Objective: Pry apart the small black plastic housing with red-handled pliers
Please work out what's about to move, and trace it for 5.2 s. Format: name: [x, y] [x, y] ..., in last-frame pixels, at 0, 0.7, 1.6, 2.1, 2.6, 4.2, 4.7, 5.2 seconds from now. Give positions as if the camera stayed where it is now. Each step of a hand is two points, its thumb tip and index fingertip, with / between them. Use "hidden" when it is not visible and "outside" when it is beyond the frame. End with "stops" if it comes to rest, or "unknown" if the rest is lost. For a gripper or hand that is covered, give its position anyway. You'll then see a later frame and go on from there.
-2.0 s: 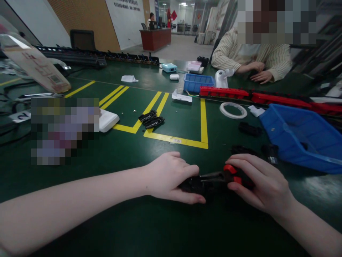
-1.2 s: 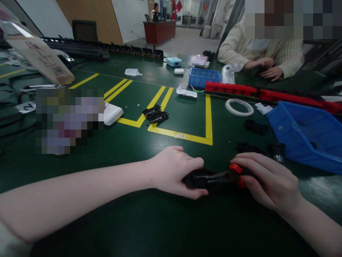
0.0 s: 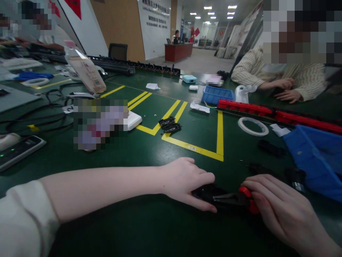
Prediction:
red-handled pliers: [245, 198] [245, 201] [262, 222] [272, 227] stops
small black plastic housing: [207, 193] [206, 194] [204, 185] [204, 181] [204, 181] [277, 204] [293, 216] [301, 231]
small black plastic housing: [260, 170] [260, 170] [260, 170] [260, 179] [275, 178] stops
left hand: [215, 215]/[203, 190] [214, 216]/[203, 191] [209, 196]/[210, 177] [208, 190]/[213, 174] [208, 190]/[213, 174] [314, 235]/[310, 196] outside/[327, 204] outside/[336, 212]
right hand: [255, 193]/[244, 188] [251, 192]/[242, 190] [270, 218]/[257, 200] [274, 192]/[266, 187] [257, 175]/[251, 172] [317, 218]/[306, 213] [324, 241]/outside unknown

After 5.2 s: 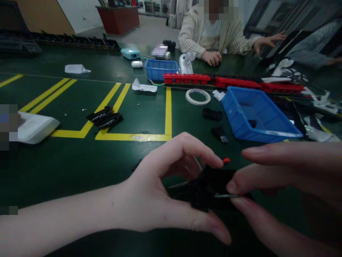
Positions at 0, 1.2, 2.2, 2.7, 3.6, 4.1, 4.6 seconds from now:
red-handled pliers: [223, 178] [223, 178] [223, 178] [223, 178] [195, 190] [165, 182] [168, 185]
small black plastic housing: [213, 190] [200, 170] [148, 169] [150, 169] [149, 169] [146, 175] [147, 177]
left hand: [227, 244]/[222, 171] [219, 202]/[205, 160] [133, 158]/[141, 148] [137, 168]/[146, 156] [141, 181]/[147, 163] [139, 190]/[146, 171] [140, 191]/[147, 171]

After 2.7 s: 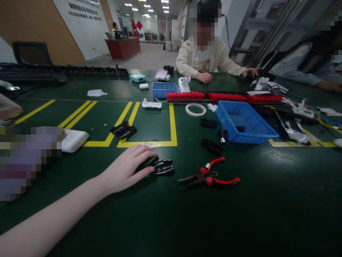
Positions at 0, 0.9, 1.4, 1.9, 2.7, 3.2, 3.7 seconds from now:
red-handled pliers: [206, 177] [206, 176] [190, 170] [193, 173] stops
small black plastic housing: [162, 167] [161, 168] [159, 173] stops
left hand: [154, 166]/[158, 158] [156, 177]/[160, 163] [155, 183]/[159, 170] [156, 184]/[160, 169] [156, 186]/[163, 166] [156, 183]/[162, 166] [159, 187]/[163, 168]

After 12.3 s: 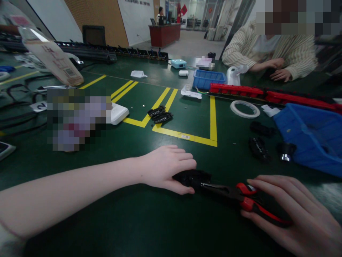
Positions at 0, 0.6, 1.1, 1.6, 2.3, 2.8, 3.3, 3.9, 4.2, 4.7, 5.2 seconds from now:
red-handled pliers: [244, 197] [241, 197] [243, 197] [242, 197] [248, 193] [259, 193] [269, 192] [252, 207] [257, 183] [248, 179] [248, 179]
small black plastic housing: [193, 178] [193, 179] [193, 179] [193, 178] [192, 179] [194, 181] [194, 182] [195, 186] [194, 183] [195, 187] [193, 186]
left hand: [193, 195]/[188, 175] [192, 195]/[186, 176] [193, 194]/[186, 176] [193, 194]/[186, 176] [192, 194]/[186, 176] [192, 195]/[186, 177] [192, 202]/[189, 173] [201, 202]/[199, 195] [198, 182]/[200, 180] [199, 187]/[204, 185] [201, 192]/[203, 192]

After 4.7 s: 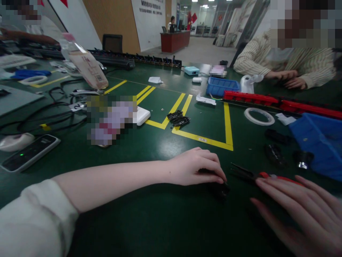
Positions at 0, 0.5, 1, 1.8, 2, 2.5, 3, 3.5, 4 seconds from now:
left hand: [221, 184]/[224, 183] [223, 189]/[224, 190] [210, 189]/[219, 178] [215, 199]/[224, 181] [215, 200]/[223, 182] stops
right hand: [259, 200]/[256, 183] [233, 188]/[227, 187] [237, 186]/[231, 183] [233, 193]/[226, 191] [232, 193]/[224, 192] [230, 192]/[223, 190] [229, 195]/[223, 195] [224, 196]/[222, 196] [230, 198]/[221, 191]

